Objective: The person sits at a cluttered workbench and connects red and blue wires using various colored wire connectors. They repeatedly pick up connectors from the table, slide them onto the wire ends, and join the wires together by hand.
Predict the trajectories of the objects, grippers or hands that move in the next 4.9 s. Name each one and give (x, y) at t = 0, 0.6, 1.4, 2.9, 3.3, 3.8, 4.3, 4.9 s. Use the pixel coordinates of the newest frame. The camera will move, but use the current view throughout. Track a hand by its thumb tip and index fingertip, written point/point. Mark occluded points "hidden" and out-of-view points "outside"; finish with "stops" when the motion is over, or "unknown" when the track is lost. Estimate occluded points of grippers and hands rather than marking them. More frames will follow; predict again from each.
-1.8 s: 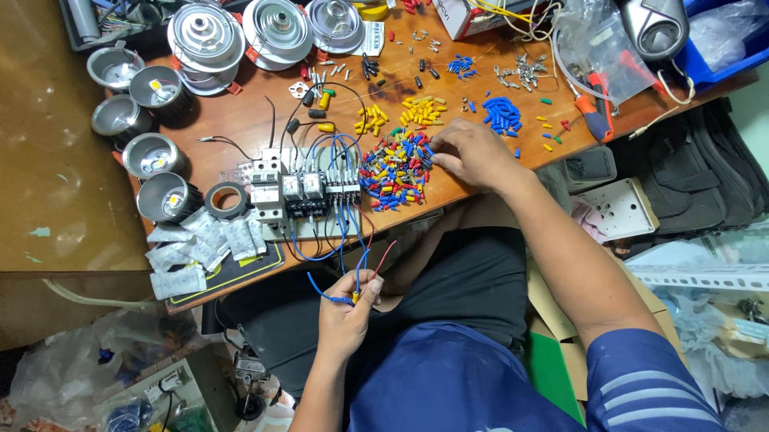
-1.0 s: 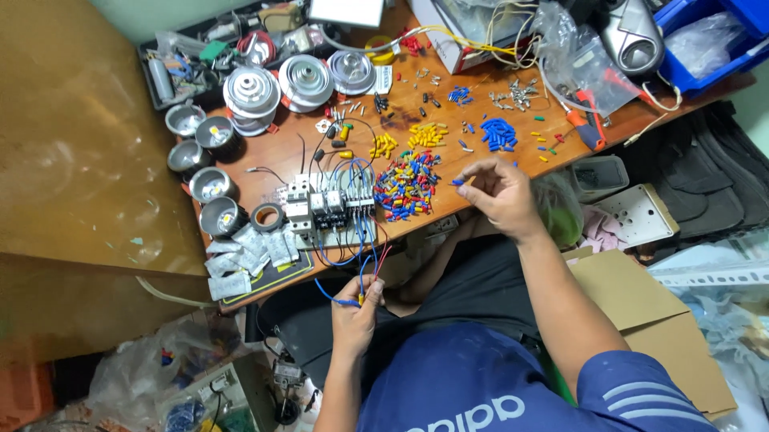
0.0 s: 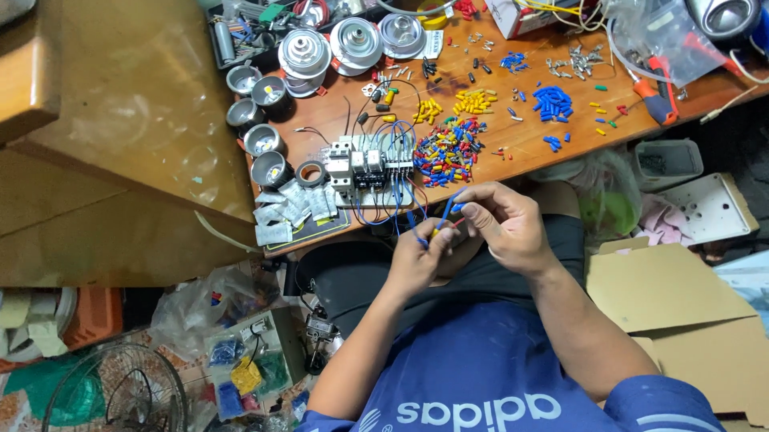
bundle of red and blue wires: (435, 230) (435, 251) (456, 253) (437, 250) (435, 244) (433, 238) (431, 232) (410, 239)
blue wire connector: (458, 208) (441, 231) (463, 252) hidden hidden hidden hidden hidden
left hand: (451, 231)/(457, 231) (454, 241)/(454, 253) (464, 250)/(464, 258) (460, 247)/(461, 255) (451, 245)/(468, 253) (451, 240)/(459, 255) (437, 232)/(449, 244) (423, 241)/(430, 239)
right hand: (463, 200)/(456, 196) (446, 225)/(438, 219) (468, 245)/(459, 246) (446, 242)/(446, 247) (437, 237)/(449, 243) (438, 226)/(443, 232) (511, 125)/(508, 117) (470, 136)/(465, 127)

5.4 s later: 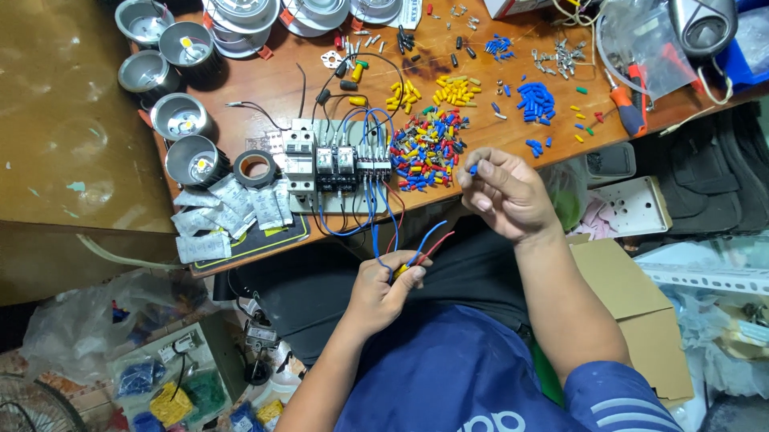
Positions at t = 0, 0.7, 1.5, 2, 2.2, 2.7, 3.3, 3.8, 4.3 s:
blue wire connector: (473, 170) (455, 184) (572, 121) (562, 142) (561, 143) (559, 143) stops
blue wire connector: hidden hidden hidden hidden hidden hidden hidden (444, 174) (430, 214)
left hand: (422, 268)/(428, 265) (428, 268)/(437, 266) (408, 264)/(413, 263) (414, 263)/(418, 267) (412, 263)/(416, 259) (413, 265)/(420, 261) (411, 262)/(418, 259) (417, 261)/(424, 256) (428, 261)/(436, 255)
right hand: (478, 166)/(466, 165) (458, 187)/(458, 173) (575, 125)/(573, 122) (562, 146)/(564, 141) (563, 148)/(565, 139) (531, 137)/(532, 125) (448, 134)/(447, 127) (447, 171)/(442, 162) (435, 211)/(429, 206)

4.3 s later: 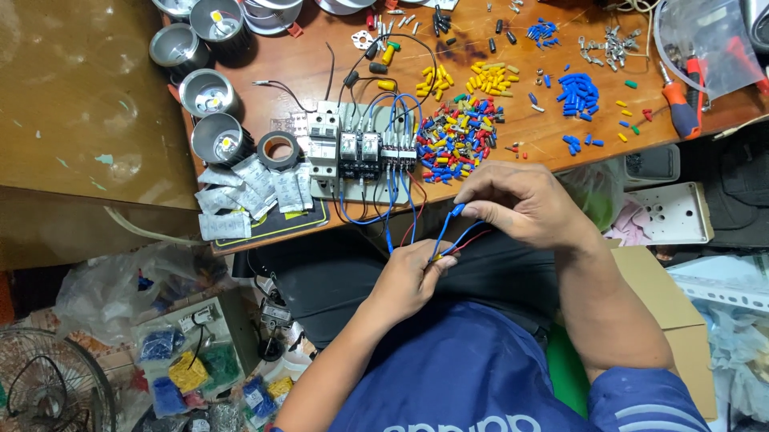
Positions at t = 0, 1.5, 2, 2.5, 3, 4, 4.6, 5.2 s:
blue wire connector: hidden hidden (472, 121) (481, 191) (474, 216) (465, 265) (444, 262) hidden
left hand: (451, 257)/(460, 251) (450, 259)/(457, 258) (446, 257)/(450, 260) (451, 259)/(456, 259) (458, 262)/(462, 260) (453, 263)/(457, 264) (458, 265)/(452, 272) (457, 264)/(460, 264)
right hand: (463, 206)/(458, 201) (495, 137)/(498, 124) (479, 121)/(481, 115) (486, 181)/(479, 179) (479, 214)/(477, 206) (486, 274)/(478, 266) (457, 261)/(455, 258) (508, 152)/(512, 140)

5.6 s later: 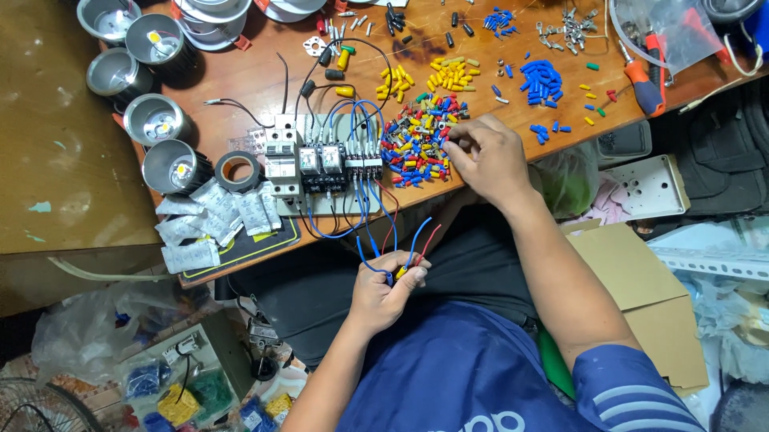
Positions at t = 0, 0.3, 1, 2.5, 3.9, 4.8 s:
bundle of red and blue wires: (400, 269) (399, 268) (399, 270) (389, 272) (351, 275) (396, 275)
red wire connector: (446, 140) (464, 139) hidden hidden hidden hidden
red wire connector: hidden hidden hidden (481, 164) outside hidden
left hand: (425, 269)/(426, 270) (423, 266)/(426, 265) (421, 268)/(426, 274) (410, 267)/(416, 266) (375, 262)/(379, 263) (420, 267)/(423, 268)
right hand: (450, 144)/(450, 134) (465, 145)/(467, 139) (607, 91)/(612, 89) (484, 170)/(479, 157) outside (458, 132)/(460, 123)

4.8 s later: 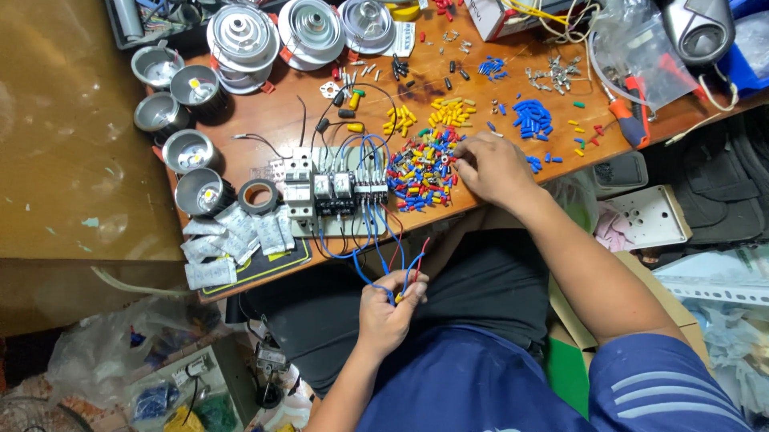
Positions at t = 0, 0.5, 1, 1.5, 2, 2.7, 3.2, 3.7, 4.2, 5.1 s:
bundle of red and blue wires: (399, 292) (396, 280) (397, 288) (392, 295) (364, 298) (343, 293) (371, 291) (386, 287) (391, 290) (341, 291)
red wire connector: (454, 160) (450, 208) (454, 246) (462, 233) hidden hidden hidden hidden hidden hidden
red wire connector: hidden hidden hidden hidden hidden hidden (454, 183) (478, 210) (464, 229) hidden
left hand: (421, 283)/(424, 285) (426, 282)/(422, 269) (429, 292)/(423, 278) (423, 297)/(419, 286) (381, 295)/(391, 291) (357, 281)/(372, 279) (384, 282)/(396, 279) (403, 276)/(414, 274) (411, 278)/(421, 275) (355, 280)/(368, 277)
right hand: (457, 163)/(459, 155) (452, 212)/(453, 200) (458, 244)/(454, 236) (467, 231)/(464, 221) (448, 36)/(447, 36) unknown

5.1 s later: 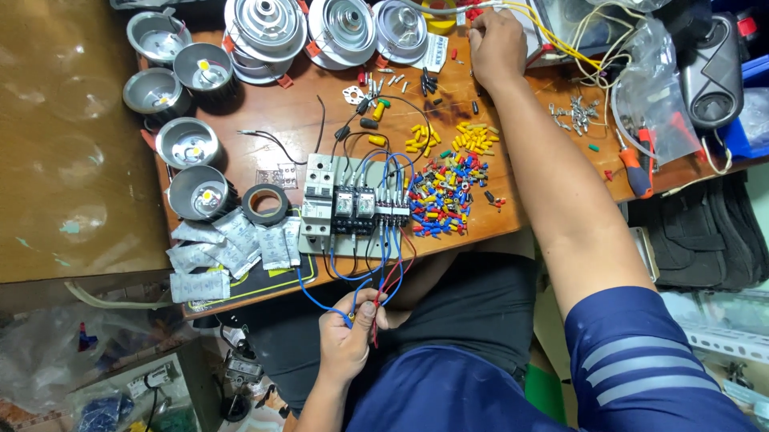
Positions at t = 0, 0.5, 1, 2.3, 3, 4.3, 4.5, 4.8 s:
bundle of red and blue wires: (354, 312) (373, 315) (396, 319) (389, 319) (366, 323) (408, 311) (412, 314) (420, 312)
black wire connector: (489, 197) (489, 197) (489, 197) (491, 181) (445, 93) hidden hidden hidden
small black ferrule: hidden hidden hidden hidden hidden (437, 307) (443, 314) (451, 315)
left hand: (372, 302)/(383, 297) (390, 306)/(398, 301) (414, 312)/(419, 307) (408, 307)/(417, 303) (385, 314)/(395, 311) (426, 301)/(431, 298) (427, 306)/(433, 308) (430, 306)/(436, 315)
right hand: (475, 26)/(476, 28) (516, 147)/(513, 140) (513, 203)/(513, 197) (502, 175)/(500, 170) (452, 95)/(451, 97) (441, 301)/(440, 307) (447, 305)/(446, 316) (459, 304)/(460, 313)

